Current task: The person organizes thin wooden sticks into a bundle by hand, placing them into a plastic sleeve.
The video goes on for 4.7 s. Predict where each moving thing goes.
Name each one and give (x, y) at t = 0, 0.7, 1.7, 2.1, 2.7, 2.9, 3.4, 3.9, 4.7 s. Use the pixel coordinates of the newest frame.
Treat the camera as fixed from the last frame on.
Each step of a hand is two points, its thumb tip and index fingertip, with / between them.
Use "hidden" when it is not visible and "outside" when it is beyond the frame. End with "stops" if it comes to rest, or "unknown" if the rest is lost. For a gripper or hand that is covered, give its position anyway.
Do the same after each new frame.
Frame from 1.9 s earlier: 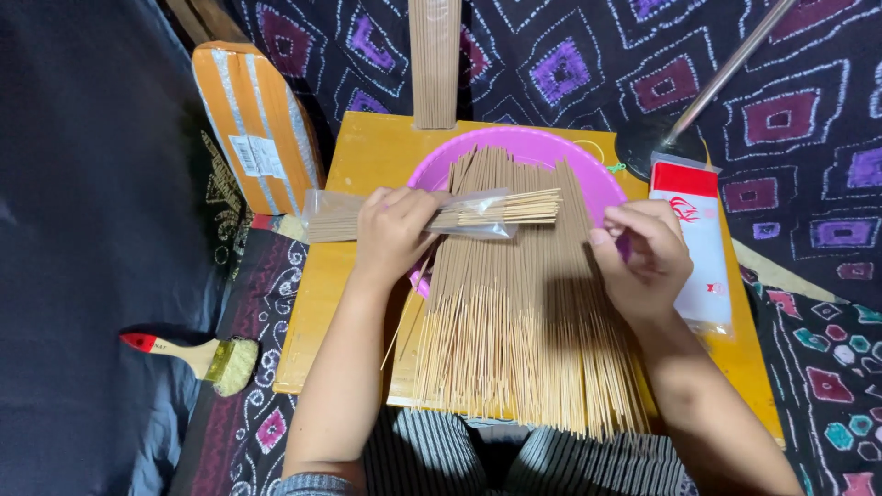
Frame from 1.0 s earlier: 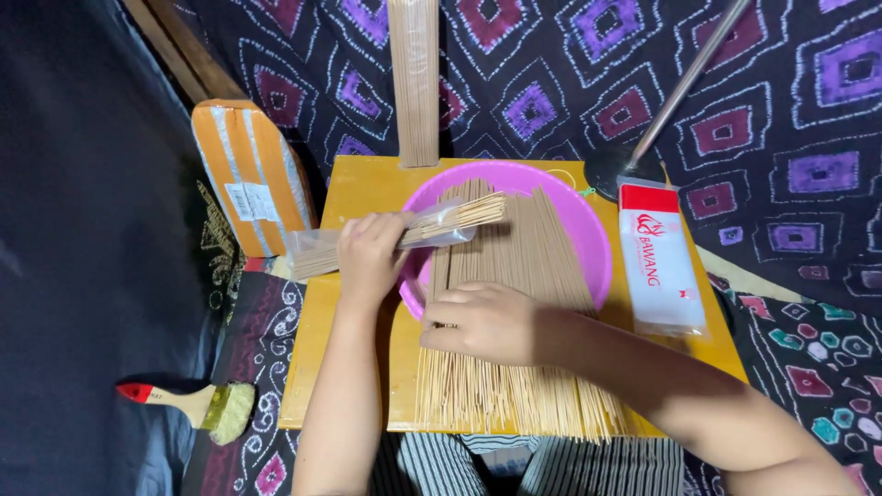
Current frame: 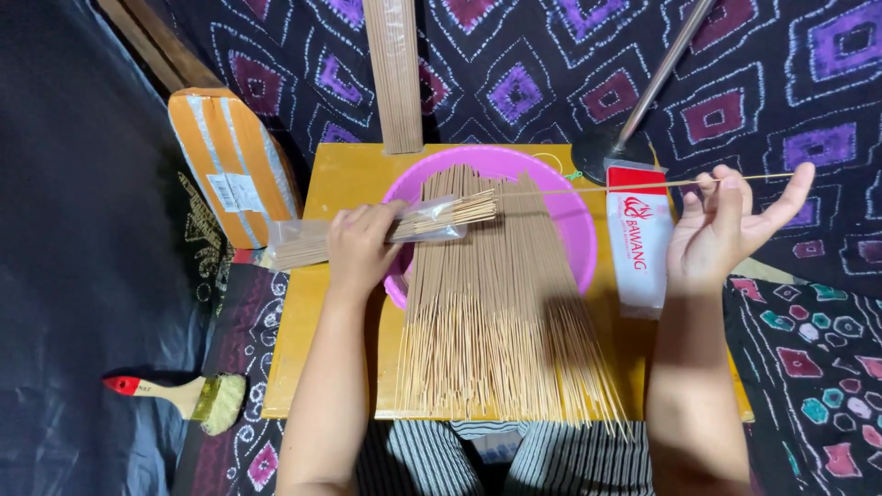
thin wooden stick: (641, 185) (601, 190) (488, 208) hidden hidden hidden hidden hidden hidden
thin wooden stick: hidden hidden hidden hidden hidden hidden (537, 244) (640, 207) (617, 194)
left hand: (400, 232)/(402, 203) (406, 230)/(406, 208) (421, 235)/(418, 213) (419, 234)/(419, 214) (411, 237)/(406, 219) stops
right hand: (729, 182)/(808, 174) (690, 188)/(757, 178) (537, 229)/(549, 178) (515, 261)/(503, 222) (499, 330)/(489, 335) (500, 330)/(491, 337) (549, 267)/(551, 266) (658, 214)/(767, 203) (700, 194)/(783, 188)

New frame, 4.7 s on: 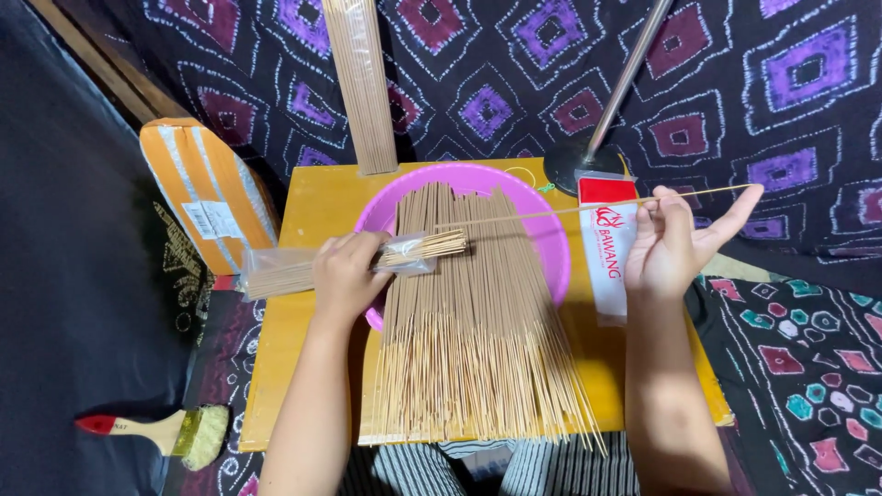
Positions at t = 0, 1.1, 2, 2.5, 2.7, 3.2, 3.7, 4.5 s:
thin wooden stick: (593, 207) (521, 223) hidden hidden hidden hidden hidden hidden
thin wooden stick: hidden hidden hidden hidden hidden (535, 253) (620, 210) (567, 221)
right hand: (670, 204)/(750, 194) (562, 228)/(610, 191) (485, 291)/(457, 266) (486, 348)/(467, 353) (482, 343)/(469, 346) (545, 262)/(546, 257) (700, 200)/(787, 199) (603, 217)/(699, 195)

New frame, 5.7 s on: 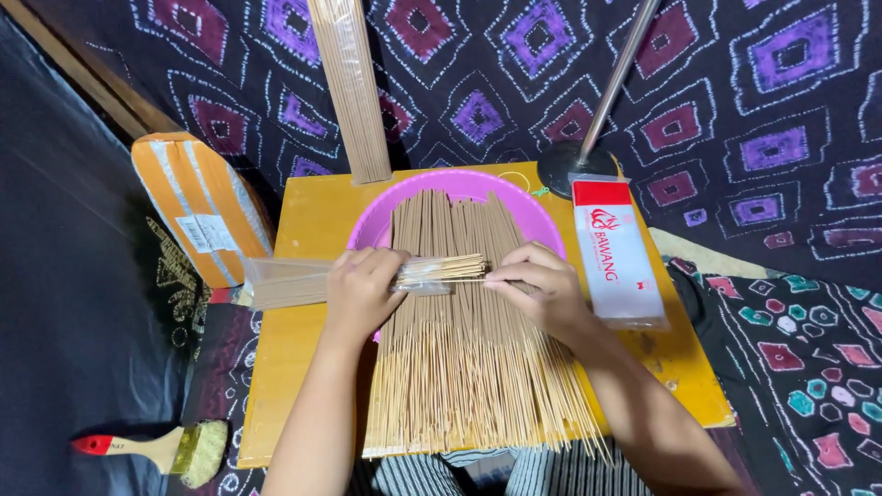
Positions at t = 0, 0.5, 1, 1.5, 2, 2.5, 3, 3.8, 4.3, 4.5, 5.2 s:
thin wooden stick: hidden hidden hidden (502, 267) (611, 204) (597, 218) (511, 232) (460, 275) hidden hidden hidden
left hand: (412, 274)/(407, 262) (403, 270)/(397, 256) (402, 272)/(396, 256) (402, 271)/(394, 255) (400, 266)/(391, 251) (396, 269)/(390, 252) (403, 270)/(396, 255) (408, 273)/(405, 260) (395, 270)/(391, 255) stops
right hand: (488, 282)/(489, 281) (489, 342)/(467, 344) (487, 357)/(476, 360) (510, 297)/(501, 295) (687, 205)/(780, 201) (674, 203)/(756, 186) (600, 213)/(618, 202) (484, 285)/(478, 275) (504, 340)/(467, 343) (493, 346)/(470, 350) (481, 335)/(474, 342)

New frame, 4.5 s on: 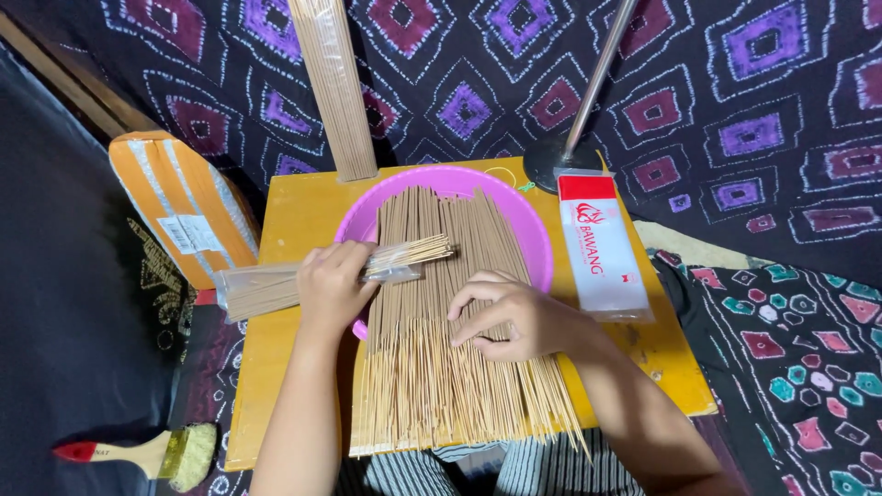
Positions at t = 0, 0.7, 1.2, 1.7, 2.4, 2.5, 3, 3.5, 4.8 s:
thin wooden stick: hidden hidden (528, 237) (581, 203) (577, 211) (577, 211) (548, 220) (473, 253) hidden
left hand: (380, 267)/(374, 252) (382, 268)/(375, 251) (382, 267)/(375, 252) (381, 264)/(373, 248) (383, 265)/(375, 246) (383, 266)/(374, 245) (385, 266)/(378, 246) (401, 276)/(398, 252) (411, 279)/(373, 251)
right hand: (479, 342)/(456, 347) (467, 331)/(459, 339) (566, 242)/(572, 244) (647, 204)/(697, 186) (631, 203)/(720, 180) (633, 205)/(728, 184) (595, 212)/(697, 188) (499, 254)/(493, 241) (470, 341)/(464, 349)

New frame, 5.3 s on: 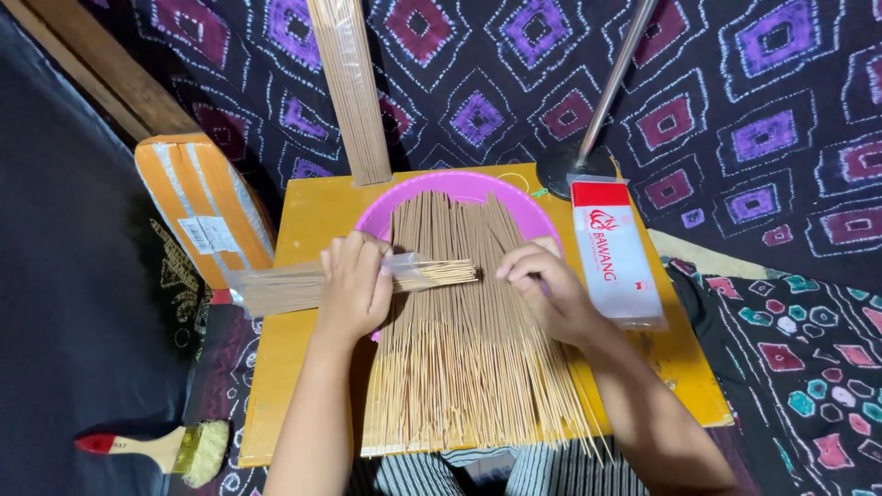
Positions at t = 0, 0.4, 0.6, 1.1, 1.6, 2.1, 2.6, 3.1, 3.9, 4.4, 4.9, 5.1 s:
thin wooden stick: (507, 258) (547, 237) (653, 218) (602, 226) (568, 235) (489, 255) (459, 265) hidden hidden hidden hidden hidden
thin wooden stick: hidden hidden hidden hidden hidden hidden hidden hidden hidden (526, 236) (591, 216) (579, 224)
left hand: (390, 268)/(388, 259) (389, 248)/(387, 248) (384, 247)/(382, 243) (386, 251)/(386, 247) (393, 254)/(394, 253) (397, 253)/(400, 256) (393, 252)/(396, 252) (371, 241)/(373, 242) (378, 244)/(380, 243) stops
right hand: (514, 274)/(507, 277) (606, 235)/(599, 239) (727, 222)/(721, 218) (665, 222)/(672, 212) (594, 231)/(701, 200) (535, 247)/(537, 240) (493, 283)/(484, 257) (487, 345)/(462, 353) (485, 361)/(478, 366) (557, 243)/(560, 241) (660, 207)/(757, 197) (651, 206)/(737, 187)

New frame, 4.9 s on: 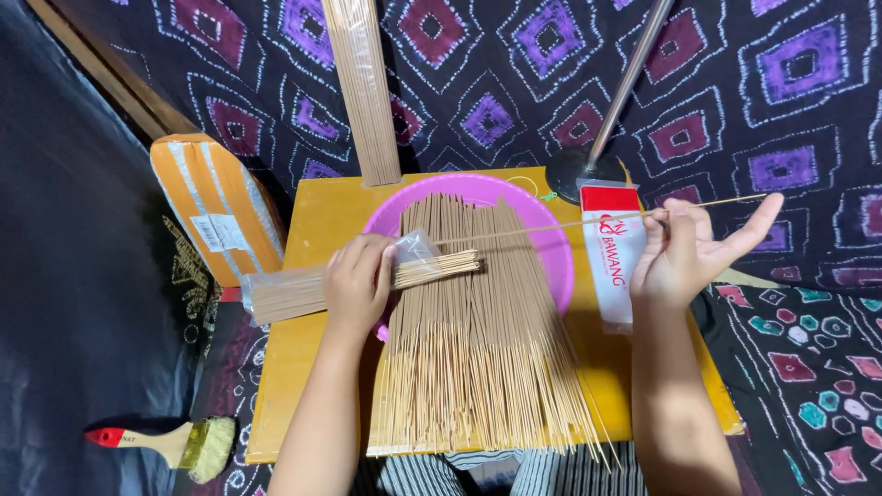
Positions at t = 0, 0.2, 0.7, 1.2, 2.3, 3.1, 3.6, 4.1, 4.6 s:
plastic sleeve with bundle of sticks: (362, 280) (365, 282) (375, 282) (381, 287) (359, 284) (363, 283) stops
thin wooden stick: (604, 219) (591, 227) (508, 246) (477, 274) hidden hidden hidden hidden hidden
thin wooden stick: hidden hidden hidden hidden hidden (582, 228) (642, 203) (611, 220) (561, 230)
left hand: (391, 247)/(393, 243) (394, 248)/(396, 244) (406, 252)/(411, 251) (416, 258)/(417, 260) (390, 243)/(393, 244) (395, 244)/(398, 245) (401, 249)/(395, 248) (398, 247)/(399, 248) (403, 251)/(405, 252)
right hand: (675, 212)/(773, 204) (666, 211)/(754, 193) (572, 234)/(581, 228) (504, 283)/(501, 273) (497, 377)/(484, 383) (614, 230)/(619, 227) (725, 207)/(802, 210) (694, 210)/(777, 197) (640, 212)/(690, 197)

